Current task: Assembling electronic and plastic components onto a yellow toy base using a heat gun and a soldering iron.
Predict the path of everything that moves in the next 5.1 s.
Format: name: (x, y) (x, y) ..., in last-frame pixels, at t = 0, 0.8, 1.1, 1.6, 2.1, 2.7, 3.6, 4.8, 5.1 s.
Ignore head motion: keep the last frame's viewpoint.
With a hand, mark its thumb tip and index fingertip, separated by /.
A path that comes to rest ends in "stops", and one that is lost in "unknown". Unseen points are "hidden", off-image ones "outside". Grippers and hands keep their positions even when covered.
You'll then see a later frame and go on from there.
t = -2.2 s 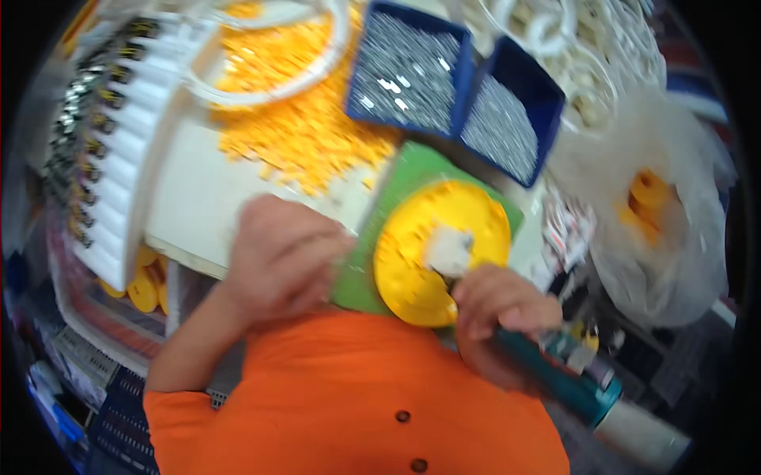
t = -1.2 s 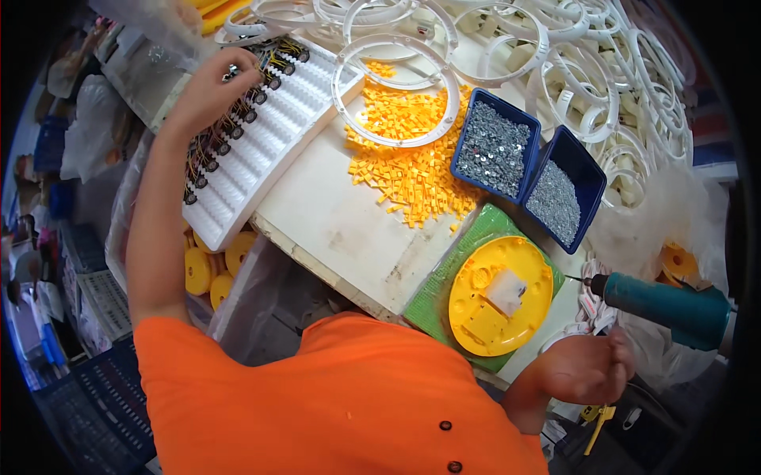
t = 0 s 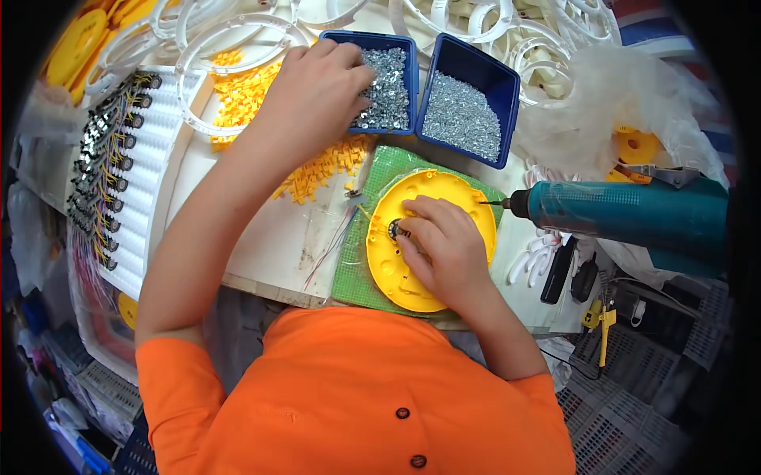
round yellow toy base: (428, 240) (428, 240) (428, 240) (428, 240) (428, 240) (428, 240) (426, 243) (436, 227) (436, 226)
teal electric screwdriver: (612, 214) (632, 187) (585, 230) (574, 264) (566, 263) (534, 238) (543, 291) (530, 268) (517, 287)
small metal screw: hidden hidden hidden (412, 237) (431, 243) (396, 225) hidden hidden hidden
left hand: (368, 100)/(371, 82) (388, 148)/(385, 140) (400, 240)/(405, 229) (401, 240)/(399, 235) (376, 95)/(374, 84) (384, 257)/(379, 245) (396, 253)/(396, 241) (386, 282)/(395, 233) (384, 276)/(393, 235)
right hand: (404, 241)/(410, 227) (681, 249)/(637, 136) (637, 256)/(539, 144) (623, 303)/(532, 180) (613, 294)/(537, 199) (567, 288)/(483, 174) (575, 339)/(492, 233) (559, 304)/(487, 211) (459, 270)/(447, 245)

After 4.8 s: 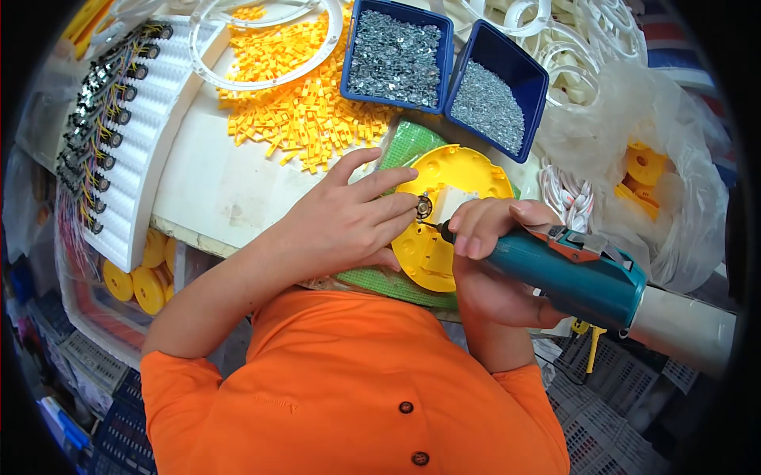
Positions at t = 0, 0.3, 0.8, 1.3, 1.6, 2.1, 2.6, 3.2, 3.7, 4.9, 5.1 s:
teal electric screwdriver: (553, 267) (541, 285) (617, 240) (652, 175) stops
small speaker with wires and circuit board: (422, 207) (421, 207) (421, 206) (421, 206) (421, 206) (421, 206) (424, 206) (406, 182) stops
yellow soldering iron: (596, 340) (596, 340) (596, 340) (596, 340) (596, 340) (618, 341) (638, 346) (553, 315) (516, 301) (511, 299) (518, 299)
left hand: (391, 267)/(407, 216) (390, 260)/(405, 217) (369, 212)/(362, 171) (339, 237)/(355, 226) (346, 219)/(362, 213) (326, 211)/(331, 206) (398, 246)/(409, 238) (374, 252)/(386, 253) (394, 226)/(397, 223) stops
right hand: (580, 307)/(524, 203) (487, 262)/(481, 233) (645, 319)/(615, 156) (554, 292)/(575, 263) (555, 303)/(557, 293) (595, 332)/(588, 328) (545, 331)/(559, 318) (490, 319)/(509, 290) (464, 317)/(494, 295) (473, 330)/(508, 306) (476, 328)/(510, 303)

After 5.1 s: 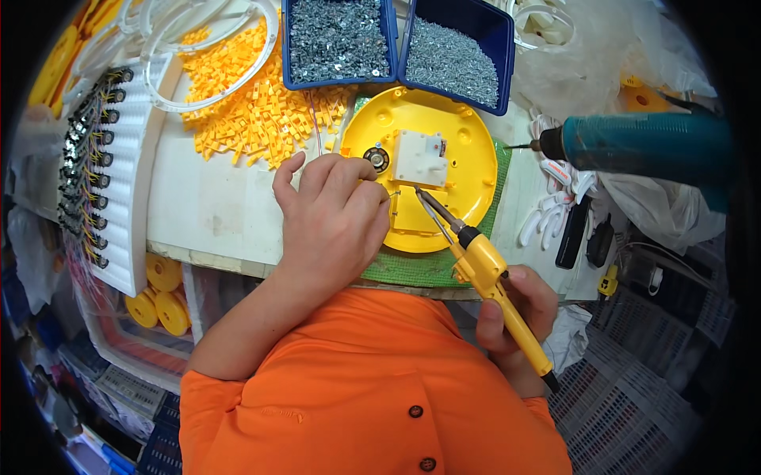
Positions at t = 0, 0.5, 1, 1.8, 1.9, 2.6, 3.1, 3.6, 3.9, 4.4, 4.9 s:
round yellow toy base: (419, 170) (419, 170) (419, 170) (419, 170) (419, 170) (419, 170) (419, 170) (419, 170) (419, 170) (414, 172) (415, 218)
small speaker with wires and circuit board: (376, 158) (376, 159) (376, 160) (393, 164) (393, 164) (372, 156) (373, 156) (375, 156) (374, 157) (372, 160) hidden
yellow soldering iron: (485, 268) (488, 268) (501, 271) (509, 294) (503, 295) (496, 296) (493, 297) (514, 294) (555, 232) (532, 180) (546, 236)
left hand: (378, 205)/(373, 204) (376, 203)/(372, 199) (306, 191)/(312, 183) (238, 192)/(235, 183) (334, 203)/(332, 199) (418, 230)/(424, 226) (418, 231)/(423, 226) (418, 229)/(421, 228) (417, 226)/(419, 220) (295, 147)/(270, 157) (423, 246)/(428, 235)
right hand: (479, 304)/(513, 273) (482, 304)/(515, 271) (494, 306)/(523, 276) (503, 320)/(528, 290) (495, 321)/(520, 293) (482, 323)/(505, 309) (474, 323)/(500, 307) (498, 326)/(533, 295) (516, 268)/(540, 230) (477, 207)/(512, 177) (482, 263)/(521, 242)

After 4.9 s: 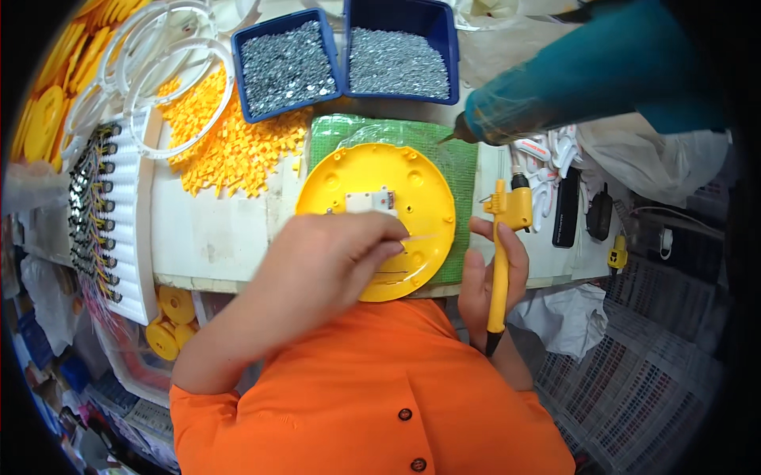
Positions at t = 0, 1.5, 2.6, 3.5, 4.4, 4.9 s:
yellow soldering iron: (509, 214) (482, 242) (481, 235) (480, 237) (610, 259) (628, 262)
left hand: (389, 245)/(393, 234) (373, 211)/(364, 207) (376, 210)/(364, 209) (375, 202)/(370, 196) (368, 201)/(359, 199) (360, 197)/(355, 195)
right hand: (464, 255)/(497, 226) (501, 257)/(496, 232) (502, 251)/(492, 224) (503, 254)/(492, 228) (619, 282)/(621, 263) (638, 272)/(633, 265)

